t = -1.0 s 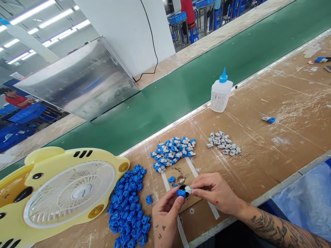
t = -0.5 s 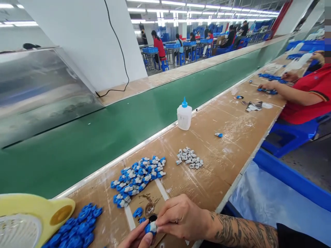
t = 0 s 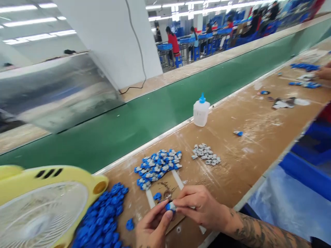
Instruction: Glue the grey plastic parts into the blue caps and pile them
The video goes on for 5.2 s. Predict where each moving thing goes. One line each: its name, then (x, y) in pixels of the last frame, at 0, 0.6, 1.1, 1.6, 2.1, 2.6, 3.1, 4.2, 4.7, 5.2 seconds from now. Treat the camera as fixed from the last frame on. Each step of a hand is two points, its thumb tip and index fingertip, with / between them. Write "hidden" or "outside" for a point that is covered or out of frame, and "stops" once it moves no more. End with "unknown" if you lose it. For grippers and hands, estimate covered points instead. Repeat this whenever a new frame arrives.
blue plastic cap: (169, 207) (140, 189) hidden hidden hidden hidden hidden hidden hidden hidden
grey plastic part: (173, 206) (145, 187) hidden hidden hidden hidden hidden hidden hidden hidden
blue plastic cap: (240, 134) (240, 134) (240, 132) (207, 178) (174, 229) (172, 229) (177, 223) outside outside (155, 234)
grey plastic part: (236, 132) (236, 132) (236, 130) (213, 174) (181, 232) (178, 231) (183, 225) hidden (138, 223) (184, 205)
left hand: (170, 212)/(167, 203) (144, 189)/(144, 185) (145, 191)/(144, 188) (188, 212)/(193, 199) (180, 230)/(190, 237) (179, 230)/(187, 234) (181, 226)/(189, 236) outside/(146, 241) outside (161, 232)/(156, 230)
right hand: (173, 210)/(168, 210) (217, 154)/(214, 154) (234, 134)/(232, 131) (211, 171)/(206, 170) (188, 235)/(178, 229) (185, 238)/(177, 228) (187, 225)/(198, 227) (148, 201)/(150, 206) (143, 220)/(140, 222) (184, 205)/(185, 205)

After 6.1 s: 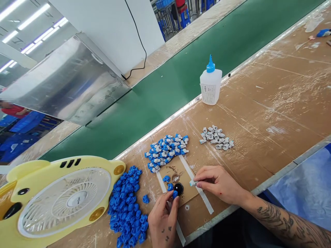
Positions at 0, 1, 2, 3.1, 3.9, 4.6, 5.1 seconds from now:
blue plastic cap: (175, 194) (170, 203) (182, 142) hidden hidden hidden hidden
grey plastic part: (192, 183) (175, 203) hidden hidden hidden hidden hidden
blue plastic cap: (146, 199) (146, 199) (149, 201) (168, 208) (175, 196) (174, 194) (171, 198)
grey plastic part: hidden hidden hidden (194, 182) (193, 183) (191, 183) (175, 197)
left hand: (177, 197)/(174, 193) (175, 206)/(173, 201) (148, 202)/(152, 199) (166, 210)/(168, 201) (175, 199)/(174, 194) (175, 197)/(174, 192) (172, 202)/(170, 196)
right hand: (193, 183)/(190, 185) (173, 205)/(176, 208) (186, 142)/(184, 144) (192, 184)/(190, 183) (193, 184)/(193, 185) (190, 185)/(189, 185) (176, 199)/(171, 200)

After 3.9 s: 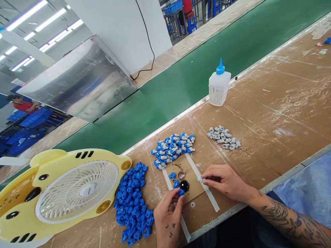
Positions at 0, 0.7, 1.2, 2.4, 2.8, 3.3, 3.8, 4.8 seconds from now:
grey plastic part: (200, 180) (198, 179) (183, 191) hidden hidden hidden hidden hidden
left hand: (182, 194)/(180, 190) (182, 192)/(180, 188) (181, 196)/(177, 191) (142, 173)/(147, 167) (150, 210)/(160, 201) (145, 198)/(155, 190) (148, 194)/(158, 186) (167, 199)/(167, 192)
right hand: (200, 180)/(199, 182) (197, 181)/(196, 181) (184, 193)/(178, 195) (222, 145)/(222, 152) (209, 156)/(207, 162) (212, 157)/(205, 159) (206, 167)/(200, 168) (205, 168)/(200, 172)

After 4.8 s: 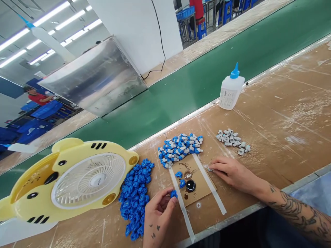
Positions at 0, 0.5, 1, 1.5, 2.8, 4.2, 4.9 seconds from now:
blue plastic cap: (174, 195) (184, 192) (184, 192) (187, 189) (161, 164) hidden hidden
grey plastic part: (209, 168) (210, 168) (210, 168) (210, 168) (166, 165) hidden hidden
blue plastic cap: hidden hidden hidden hidden hidden (172, 197) (183, 189)
grey plastic part: hidden hidden hidden hidden hidden (214, 167) (209, 174)
left hand: (174, 196)/(174, 189) (185, 196)/(184, 186) (185, 194)/(184, 187) (186, 191)/(188, 186) (162, 166)/(162, 162) (171, 199)/(169, 191) (184, 193)/(186, 184)
right hand: (213, 168)/(208, 173) (213, 168)/(210, 173) (213, 168)/(210, 173) (213, 168)/(209, 173) (223, 160)/(217, 161) (217, 165)/(213, 168) (211, 174)/(209, 178)

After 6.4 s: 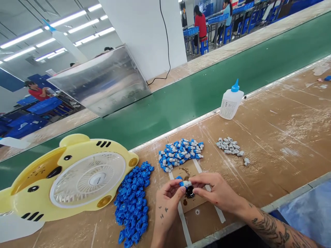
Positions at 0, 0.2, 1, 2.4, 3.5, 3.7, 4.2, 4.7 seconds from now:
blue plastic cap: (182, 184) (160, 160) hidden hidden hidden hidden hidden hidden
grey plastic part: (187, 183) (164, 162) hidden hidden hidden hidden hidden hidden
blue plastic cap: hidden hidden (161, 234) (186, 193) (187, 191) (182, 180) hidden hidden
grey plastic part: (247, 161) (241, 164) (219, 176) (203, 185) (192, 191) (187, 181) hidden hidden
grey plastic part: hidden hidden hidden (242, 153) (242, 153) (242, 153) (240, 155) (227, 165)
left hand: (183, 186)/(181, 183) (163, 163)/(162, 160) (163, 233)/(166, 221) (186, 196)/(188, 190) (191, 193)/(187, 190) (182, 181)/(179, 175) (161, 161)/(164, 156) outside/(131, 241)
right hand: (193, 187)/(188, 184) (225, 162)/(220, 163) (217, 176)/(215, 175) (203, 186)/(201, 189) (191, 191)/(190, 196) (194, 185)/(189, 182) (239, 156)/(233, 155) (228, 169)/(224, 166)

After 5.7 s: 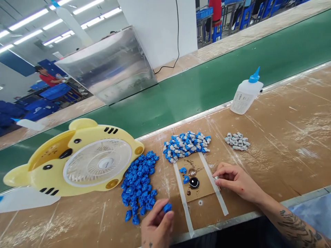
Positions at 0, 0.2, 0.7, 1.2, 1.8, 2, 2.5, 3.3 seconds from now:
blue plastic cap: (168, 207) (177, 197) hidden hidden (191, 185) (190, 184) (195, 186) hidden
grey plastic part: (216, 178) (217, 179) (210, 176) (217, 175) (212, 178) (208, 179) (202, 187) hidden
left hand: (171, 208)/(168, 200) (179, 199)/(176, 191) unknown
right hand: (213, 181)/(212, 181) (213, 181)/(213, 183) (210, 178)/(207, 175) (215, 177)/(209, 176) (213, 178)/(209, 180) (208, 181)/(202, 182) (201, 189)/(197, 192) (185, 147)/(184, 135)

